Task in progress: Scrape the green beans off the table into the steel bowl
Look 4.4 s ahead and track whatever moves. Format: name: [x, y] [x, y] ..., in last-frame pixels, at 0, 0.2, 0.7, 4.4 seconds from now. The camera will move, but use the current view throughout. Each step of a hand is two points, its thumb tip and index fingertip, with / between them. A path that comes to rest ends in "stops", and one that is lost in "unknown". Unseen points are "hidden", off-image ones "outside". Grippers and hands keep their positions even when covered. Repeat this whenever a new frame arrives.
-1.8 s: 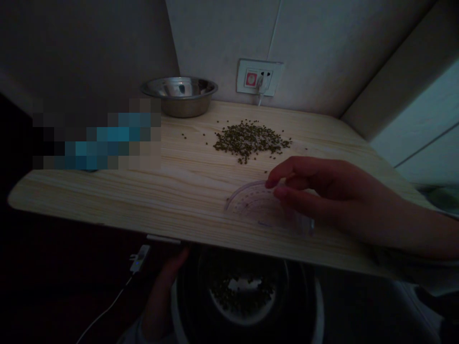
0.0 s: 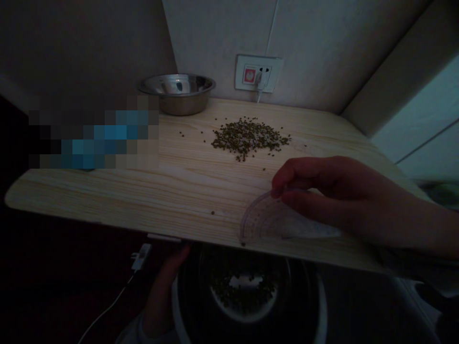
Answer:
clear plastic protractor: [281, 217] [282, 228] [261, 204] [259, 144]
large steel bowl: [247, 297] [247, 297] [244, 296] [248, 283]
right hand: [281, 203]/[276, 206] [281, 211]/[278, 215] [272, 200]/[269, 197] [275, 146]/[255, 132]

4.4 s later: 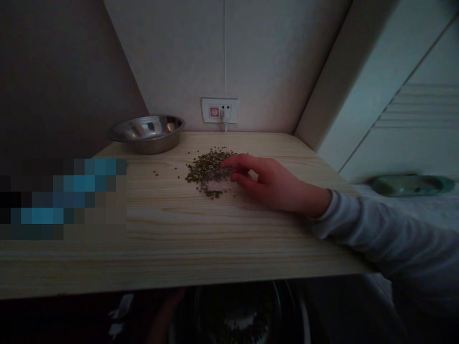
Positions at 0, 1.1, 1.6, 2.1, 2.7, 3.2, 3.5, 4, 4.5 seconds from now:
clear plastic protractor: [226, 178] [236, 198] [236, 214] [324, 228] [260, 272] [244, 214] [242, 223] [236, 204] [210, 230]
large steel bowl: [238, 317] hidden hidden [277, 342] outside outside outside outside [217, 340]
right hand: [239, 178]/[222, 167] [251, 194]/[234, 187] [250, 206]/[232, 198] [335, 223]/[321, 209] [288, 268]/[265, 248] [252, 206]/[238, 200] [255, 218]/[242, 210] [247, 202]/[237, 195] [225, 223]/[209, 217]

